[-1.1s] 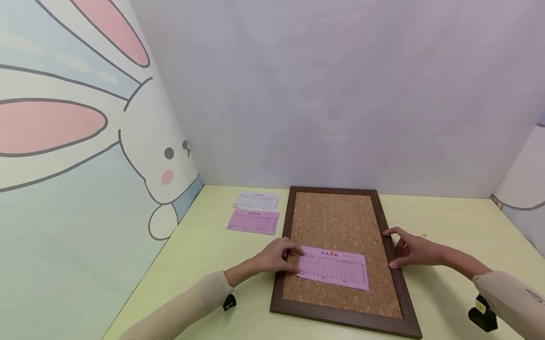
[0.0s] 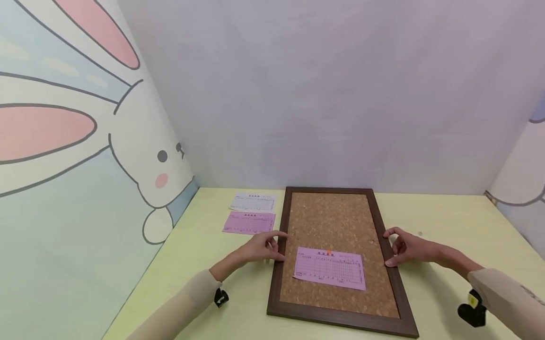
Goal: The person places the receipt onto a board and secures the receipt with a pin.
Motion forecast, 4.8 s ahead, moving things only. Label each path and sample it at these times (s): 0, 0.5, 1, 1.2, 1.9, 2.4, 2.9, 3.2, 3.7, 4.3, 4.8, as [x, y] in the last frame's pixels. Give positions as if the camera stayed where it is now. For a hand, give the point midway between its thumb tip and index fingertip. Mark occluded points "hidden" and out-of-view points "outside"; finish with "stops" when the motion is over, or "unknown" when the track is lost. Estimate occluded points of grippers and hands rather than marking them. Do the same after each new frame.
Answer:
pink paper receipt: [250, 223] [250, 223] [250, 223] [250, 223] [250, 223] [249, 221] [251, 227] [250, 235] [250, 220] [288, 210] [311, 227]
left hand: [287, 252] [263, 234] [223, 219] [219, 221] [226, 226] [226, 228] [227, 228] [229, 227] [226, 215] [260, 209] [281, 222]
right hand: [391, 253] [391, 253] [390, 253] [390, 253] [390, 253] [390, 253] [390, 252] [390, 252] [387, 245] [346, 220] [341, 221]

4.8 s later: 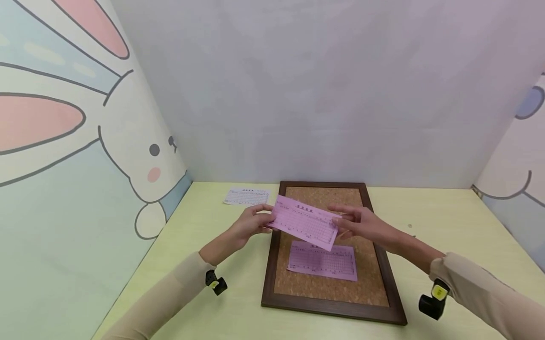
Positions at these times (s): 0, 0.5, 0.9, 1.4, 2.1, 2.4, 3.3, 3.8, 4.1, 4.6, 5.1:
pink paper receipt: [305, 222] [310, 223] [311, 224] [315, 231] [317, 233] [318, 233] [323, 226] stops
left hand: [275, 217] [281, 218] [281, 221] [286, 232] [288, 237] [291, 236] [296, 226] [295, 225] stops
right hand: [334, 216] [331, 218] [340, 216] [345, 232] [347, 232] [349, 232] [351, 224] [352, 225] [352, 227] stops

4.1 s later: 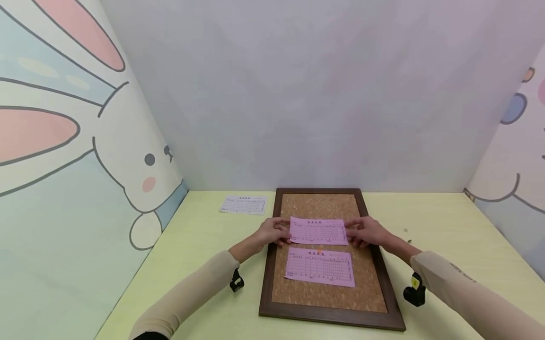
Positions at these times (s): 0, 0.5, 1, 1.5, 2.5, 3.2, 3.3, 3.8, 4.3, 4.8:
right hand: [349, 232] [347, 235] [348, 235] [348, 236] [356, 233] [368, 235] [372, 235] [390, 232] [405, 230] [416, 233]

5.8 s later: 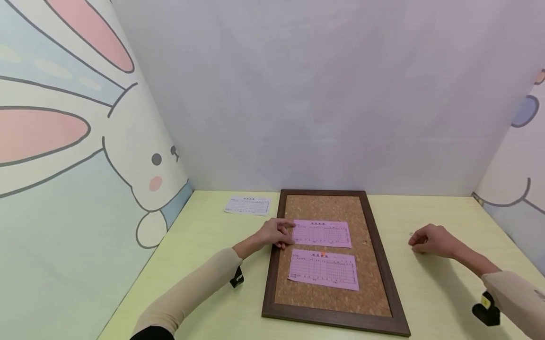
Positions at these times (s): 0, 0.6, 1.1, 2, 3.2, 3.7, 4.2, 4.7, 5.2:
small metal thumbtack: [412, 246] [406, 246] [408, 244] [403, 242] [398, 242] [397, 245] [392, 242] stops
right hand: [418, 250] [412, 250] [414, 249] [409, 242] [405, 246] [405, 250] stops

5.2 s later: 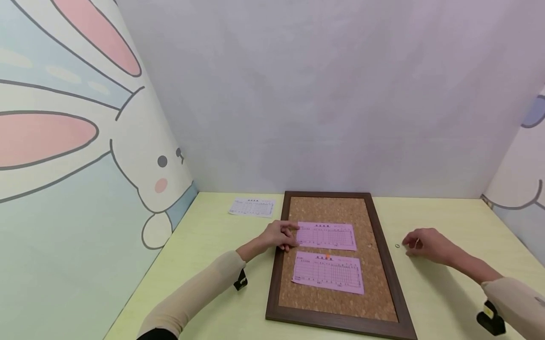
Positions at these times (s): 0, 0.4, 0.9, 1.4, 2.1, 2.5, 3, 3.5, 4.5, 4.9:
right hand: [410, 253] [409, 255] [407, 252] [405, 253] [399, 252] stops

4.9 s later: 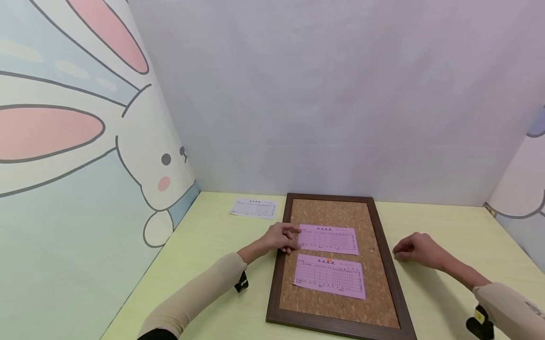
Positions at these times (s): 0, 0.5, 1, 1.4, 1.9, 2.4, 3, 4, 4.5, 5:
small metal thumbtack: [394, 255] [389, 245] [386, 236] [371, 232] [354, 230] [341, 232] [335, 238] stops
right hand: [400, 259] [394, 251] [391, 242] [374, 237] [357, 235] [345, 235] [337, 241] stops

